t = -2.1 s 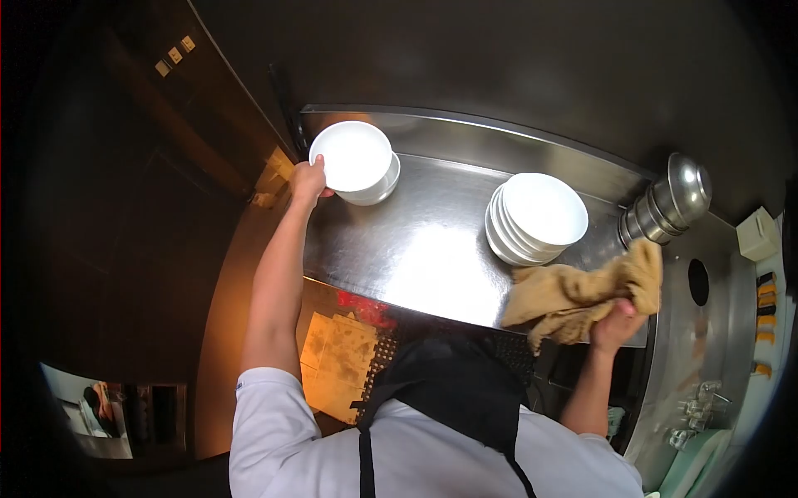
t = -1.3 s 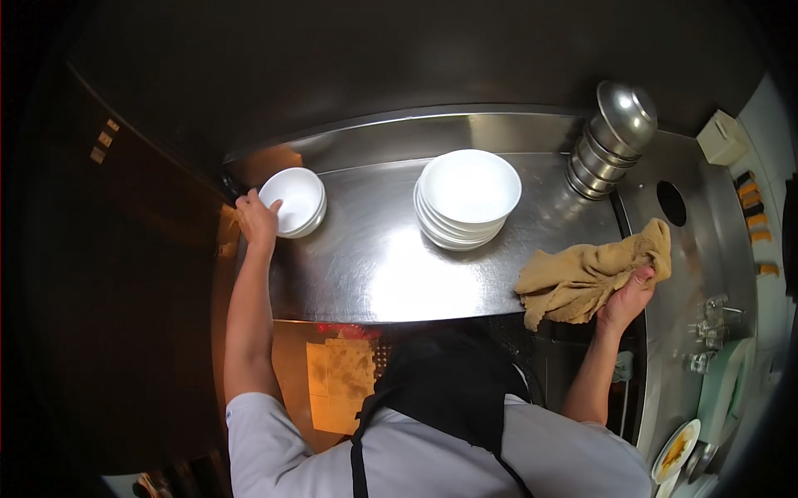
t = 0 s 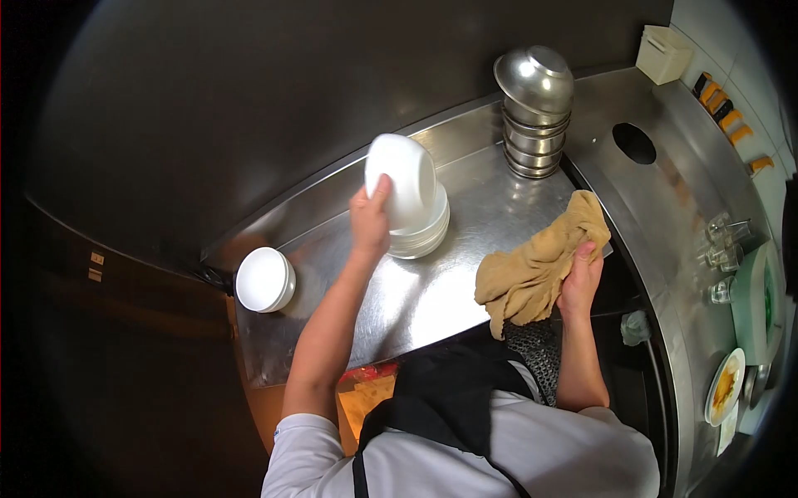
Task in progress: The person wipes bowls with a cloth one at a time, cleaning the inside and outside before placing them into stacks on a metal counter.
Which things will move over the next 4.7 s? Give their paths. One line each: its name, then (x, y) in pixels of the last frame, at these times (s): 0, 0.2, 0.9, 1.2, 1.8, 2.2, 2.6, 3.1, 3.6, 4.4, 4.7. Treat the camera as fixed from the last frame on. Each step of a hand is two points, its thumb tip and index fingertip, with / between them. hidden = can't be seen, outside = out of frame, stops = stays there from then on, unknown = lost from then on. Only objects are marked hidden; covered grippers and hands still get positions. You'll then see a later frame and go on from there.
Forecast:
tan cloth: (540, 265) (538, 265) (530, 265) (519, 257) (314, 302) (301, 331) (343, 324) (295, 346) (362, 338) (360, 322) (340, 298)
white bowl: (400, 181) (372, 165) (367, 173) (360, 198) (265, 306) (265, 318) (259, 335) (286, 326) (275, 330) (270, 326) (280, 303)
left hand: (382, 175)/(394, 173) (333, 160)/(355, 149) (321, 170)/(344, 155) (297, 210)/(327, 182) (262, 331)/(271, 316) (243, 343)/(254, 321) (234, 357)/(239, 339) (311, 346)/(308, 341) (288, 350)/(286, 342) (270, 353)/(265, 329) (245, 320)/(261, 294)
right hand: (591, 242)/(577, 224) (591, 241)/(574, 222) (583, 237)/(567, 220) (559, 229)/(551, 212) (303, 340)/(285, 303) (302, 358)/(281, 332) (343, 311)/(334, 286) (290, 351)/(268, 310) (325, 289)/(319, 294) (313, 261)/(305, 265) (296, 246)/(294, 246)

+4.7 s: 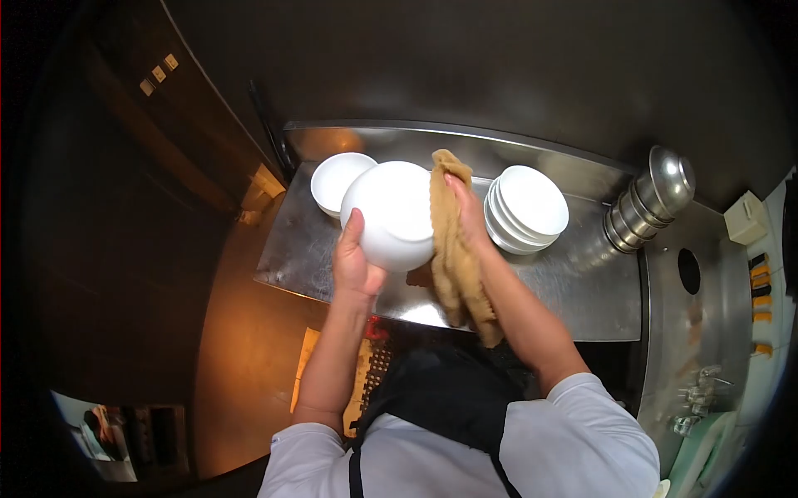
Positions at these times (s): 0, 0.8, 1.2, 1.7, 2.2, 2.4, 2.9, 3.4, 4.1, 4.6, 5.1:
tan cloth: (456, 247) (475, 243) (408, 227) (466, 253) (411, 218) (417, 218) (411, 223) (422, 240) (423, 235) (432, 207) (430, 228)
white bowl: (390, 215) (413, 248) (411, 254) (396, 257) (395, 261) (392, 256) (393, 253) (395, 250) (405, 253) (403, 264) (397, 254)
left hand: (349, 210)/(372, 195) (381, 261)/(395, 230) (435, 283)/(427, 268) (414, 293)/(405, 294) (409, 303)/(398, 295) (407, 297)/(393, 298) (408, 293)/(392, 281) (410, 290)/(396, 281) (424, 296)/(406, 286) (404, 308)/(394, 295) (404, 297)/(392, 293)
right hand: (452, 175)/(440, 173) (425, 183)/(408, 179) (412, 245)/(387, 211) (482, 202)/(471, 198) (390, 252)/(376, 244) (400, 257)/(388, 244) (406, 229)/(401, 220) (403, 286)/(414, 279) (417, 253)/(429, 263) (448, 197)/(445, 190) (414, 265)/(421, 256)

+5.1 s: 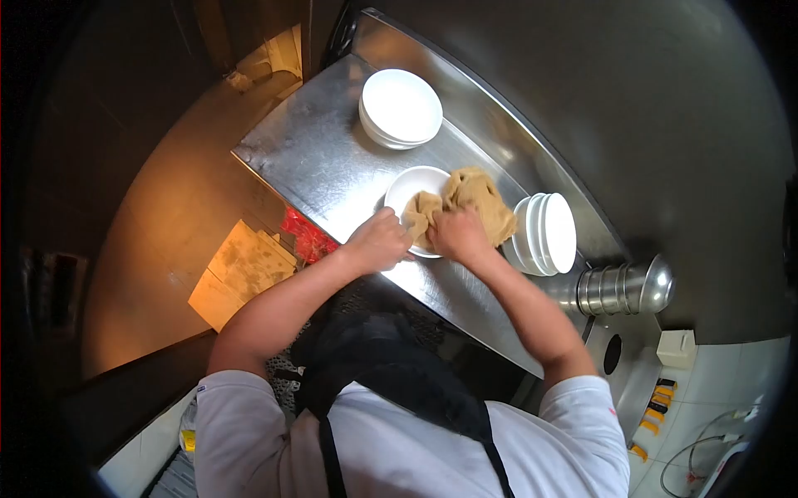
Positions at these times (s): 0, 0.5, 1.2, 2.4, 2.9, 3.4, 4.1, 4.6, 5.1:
tan cloth: (466, 204) (459, 202) (463, 199) (504, 233) (456, 230) (455, 209) (461, 218) (544, 220) (489, 240)
white bowl: (424, 212) (431, 217) (429, 214) (422, 216) (413, 209) (422, 226) (418, 218) (429, 221) (481, 258)
left hand: (407, 259)/(398, 248) (406, 262)/(399, 254) (416, 261)/(417, 246) (416, 269)/(402, 261) (390, 254)/(391, 250) (395, 270)/(390, 264) (391, 251)/(394, 242) (396, 244)/(389, 246) (482, 294)/(480, 281)
right hand: (430, 230)/(440, 224) (467, 222)/(452, 201) (468, 212)/(462, 199) (526, 245)/(520, 234) (438, 258)/(431, 241) (452, 221)/(447, 207) (404, 245)/(414, 237) (617, 225)/(597, 204) (498, 231)/(497, 212)

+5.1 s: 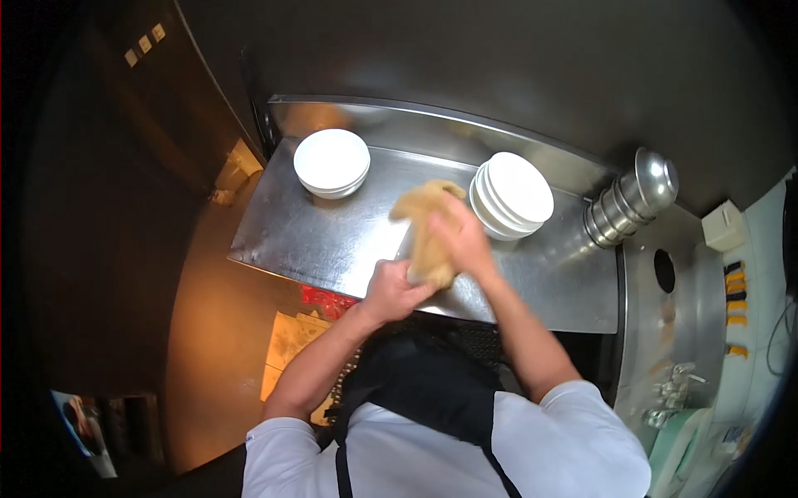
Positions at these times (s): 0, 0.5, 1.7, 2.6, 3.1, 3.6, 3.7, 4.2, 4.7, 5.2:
tan cloth: (429, 230) (421, 211) (480, 255) (394, 211) (388, 214) (389, 234) (379, 241) (497, 288) (563, 297) (609, 246)
white bowl: (424, 249) (403, 234) (331, 156) (335, 173) (338, 173) (346, 175) (347, 167) (352, 160) (350, 150) (350, 150)
short stack of white bowls: (332, 172) (332, 172) (332, 172) (336, 185) (340, 182) (349, 180) (350, 173) (354, 166) (352, 159) (352, 159)
left hand: (439, 280)/(436, 270) (418, 265)/(416, 258) (351, 183)/(341, 180) (312, 174)/(304, 162) (322, 191)/(300, 188) (323, 192)/(307, 179) (332, 191)/(312, 182) (358, 204)/(355, 192) (458, 212)/(454, 177) (536, 225)/(522, 224)
right hand: (429, 219)/(427, 203) (402, 223)/(406, 179) (521, 232)/(502, 221) (380, 158)/(370, 167) (377, 186)/(376, 179) (374, 205)/(381, 200) (360, 214)/(366, 206) (567, 280)/(562, 261) (624, 290)/(621, 274) (636, 239)/(628, 226)

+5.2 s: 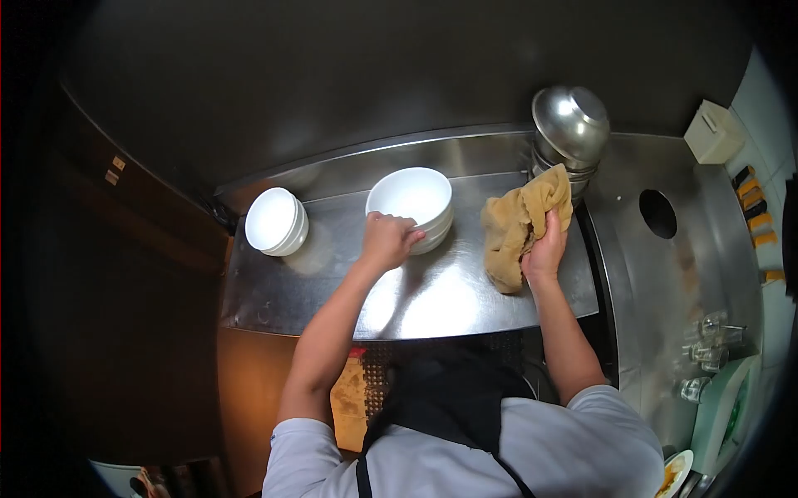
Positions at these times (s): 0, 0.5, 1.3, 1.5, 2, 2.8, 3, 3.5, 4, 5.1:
tan cloth: (521, 227) (542, 250) (577, 359) (565, 422) (570, 489) (561, 290) (510, 300) (362, 304) (335, 295) (336, 266)
white bowl: (409, 199) (412, 198) (457, 194) (541, 281) (687, 319) (526, 250) (456, 270) (341, 299) (311, 279) (312, 278)
left hand: (424, 234)/(412, 238) (426, 225)/(411, 227) (437, 248)/(428, 246) (500, 324)/(497, 319) (684, 319)/(681, 318) (511, 263)/(519, 261) (446, 293)/(452, 286) (333, 304)/(334, 293) (298, 290)/(303, 284) (301, 286)/(305, 278)
right hand: (553, 206)/(545, 193) (586, 236)/(577, 222) (621, 393)/(623, 370) (600, 457)/(608, 435) outside (549, 301)/(554, 280) (474, 315)/(480, 290) (325, 317)/(328, 289) (302, 300)/(307, 276) (298, 257)/(306, 247)

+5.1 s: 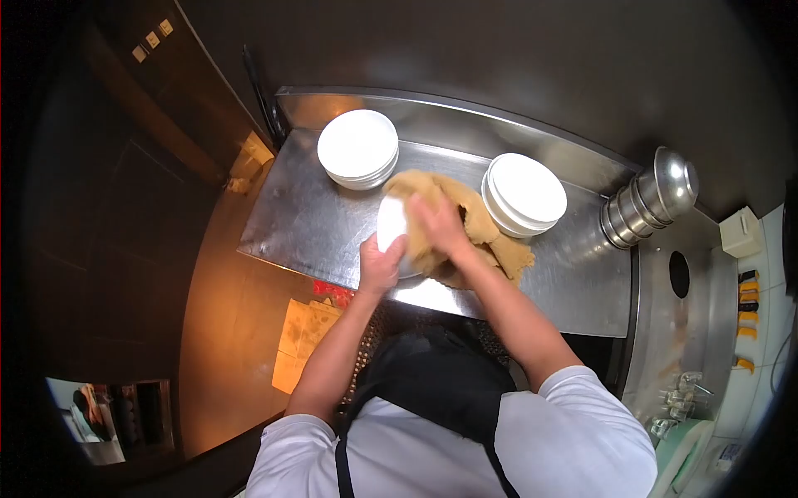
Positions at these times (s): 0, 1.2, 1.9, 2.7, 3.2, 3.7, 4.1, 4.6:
tan cloth: (454, 227) (439, 225) (442, 204) (456, 218) (444, 211) (430, 200) (445, 273) (484, 213)
white bowl: (409, 229) (391, 214) (386, 212) (392, 216) (396, 220) (416, 232) (406, 208) (403, 244)
left hand: (402, 236)/(404, 228) (361, 222)/(385, 210) (333, 225)/(363, 195) (368, 216)/(370, 205) (387, 233)/(380, 215) (430, 262)/(423, 251) (438, 253)/(417, 258) (386, 281)/(382, 283)
right hand: (414, 202)/(416, 192) (394, 260)/(395, 223) (446, 183)/(433, 168) (451, 224)/(463, 189) (422, 245)/(430, 206) (427, 208)/(417, 175) (442, 212)/(418, 218) (502, 173)/(494, 159)

